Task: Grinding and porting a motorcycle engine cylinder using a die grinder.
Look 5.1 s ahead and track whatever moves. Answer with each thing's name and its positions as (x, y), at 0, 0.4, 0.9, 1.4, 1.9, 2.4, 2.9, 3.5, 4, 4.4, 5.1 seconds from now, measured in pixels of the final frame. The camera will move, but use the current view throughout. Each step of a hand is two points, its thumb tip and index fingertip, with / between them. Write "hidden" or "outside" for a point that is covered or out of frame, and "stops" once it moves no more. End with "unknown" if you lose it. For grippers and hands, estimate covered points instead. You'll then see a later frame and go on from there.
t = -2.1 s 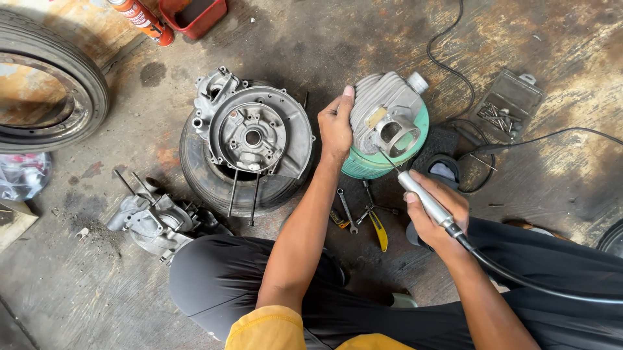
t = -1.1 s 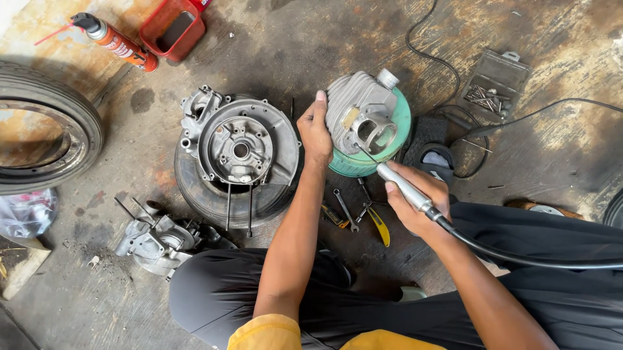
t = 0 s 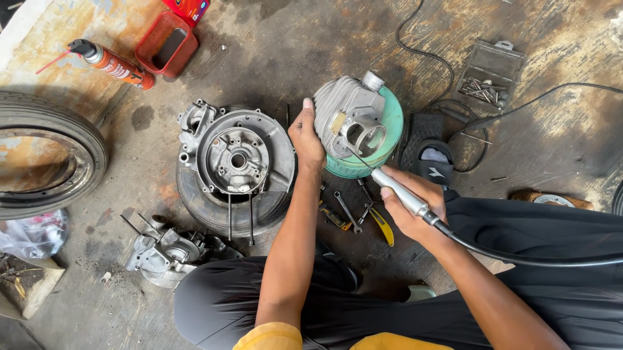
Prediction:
silver flex-shaft die grinder: (400, 192) (397, 191) (395, 193) (395, 193) (395, 194) (394, 195) (393, 194) (392, 192) (391, 194) (391, 194) (449, 238)
left hand: (309, 104)/(321, 111) (308, 103)/(321, 112) (305, 103)/(319, 111) (306, 102)/(320, 111) (305, 102)/(319, 110) (304, 105)/(318, 111) (303, 102)/(317, 110) (302, 100)/(318, 109) (300, 100)/(317, 108) (301, 101)/(316, 109) (293, 100)/(311, 102)
right hand: (384, 187)/(381, 170) (381, 185)/(381, 168) (380, 188)/(378, 170) (380, 188)/(377, 170) (380, 189)/(378, 171) (378, 190)/(377, 171) (379, 189)/(377, 170) (378, 187)/(376, 169) (375, 190)/(374, 171) (377, 188)/(375, 170) (429, 226)/(428, 202)

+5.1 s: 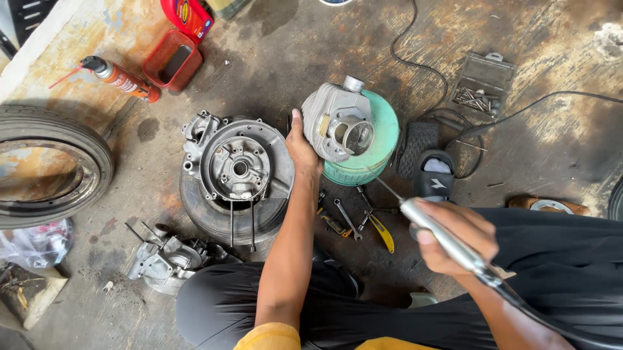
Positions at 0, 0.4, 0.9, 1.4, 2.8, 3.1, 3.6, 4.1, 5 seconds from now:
silver flex-shaft die grinder: (443, 236) (496, 205) (488, 202) (485, 206) (468, 227) (459, 227) (451, 228) (451, 213) (448, 209)
left hand: (294, 109)/(311, 111) (282, 122)/(309, 110) (282, 127)/(310, 106) (282, 128)/(309, 112) (291, 125)/(316, 109) (292, 125)/(317, 110) (290, 129)/(317, 112) (287, 124)/(313, 102) (291, 118)/(317, 107)
right hand: (423, 225)/(421, 202) (479, 205)/(477, 170) (469, 198)/(466, 166) (466, 202)/(466, 170) (445, 223)/(445, 187) (436, 224)/(433, 190) (430, 226)/(428, 195) (429, 231)/(426, 196) (429, 208)/(423, 178)

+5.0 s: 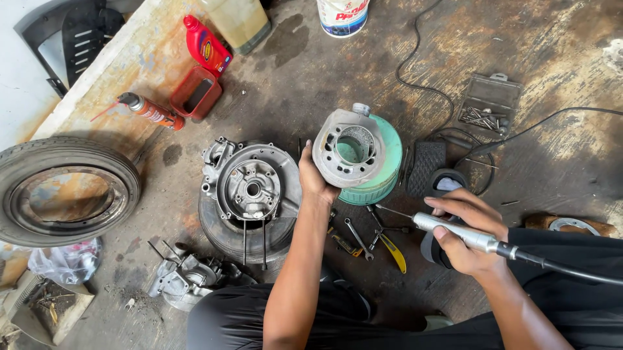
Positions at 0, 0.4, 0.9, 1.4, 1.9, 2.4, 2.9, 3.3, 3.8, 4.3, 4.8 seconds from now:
finned aluminium engine cylinder: (349, 147) (355, 149) (360, 149) (361, 150) (363, 155) (364, 155) (358, 151) (358, 150) (351, 154) stops
silver flex-shaft die grinder: (456, 232) (454, 233) (455, 235) (455, 237) (459, 240) (457, 239) (456, 239) (464, 229) (465, 220) (465, 211) (467, 209)
left hand: (307, 145)/(331, 135) (312, 144)/(337, 139) (315, 143)/(342, 136) (317, 142)/(344, 136) (322, 147)/(344, 144) (324, 146)/(349, 144) (313, 141)/(334, 141) (315, 153)/(336, 148) (308, 161)/(320, 156) (366, 176)/(319, 155) (356, 169)/(318, 156)
right hand: (437, 231)/(430, 202) (434, 232)/(429, 203) (435, 235)/(429, 205) (435, 237)/(430, 206) (441, 242)/(432, 207) (440, 242)/(430, 208) (436, 238)/(431, 208) (442, 226)/(444, 198) (448, 215)/(446, 190) (453, 207)/(446, 185) (455, 206)/(449, 184)

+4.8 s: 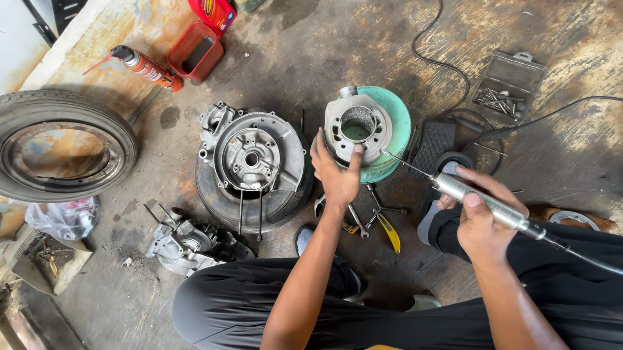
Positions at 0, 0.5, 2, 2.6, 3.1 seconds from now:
left hand: (361, 148)/(321, 131) (361, 154)/(320, 130) (347, 150)/(326, 118) (372, 174)/(346, 109) (380, 163)/(353, 110)
right hand: (469, 198)/(463, 172) (466, 195)/(460, 172) (465, 191)/(460, 169) (461, 190)/(458, 170) (457, 193)/(455, 174)

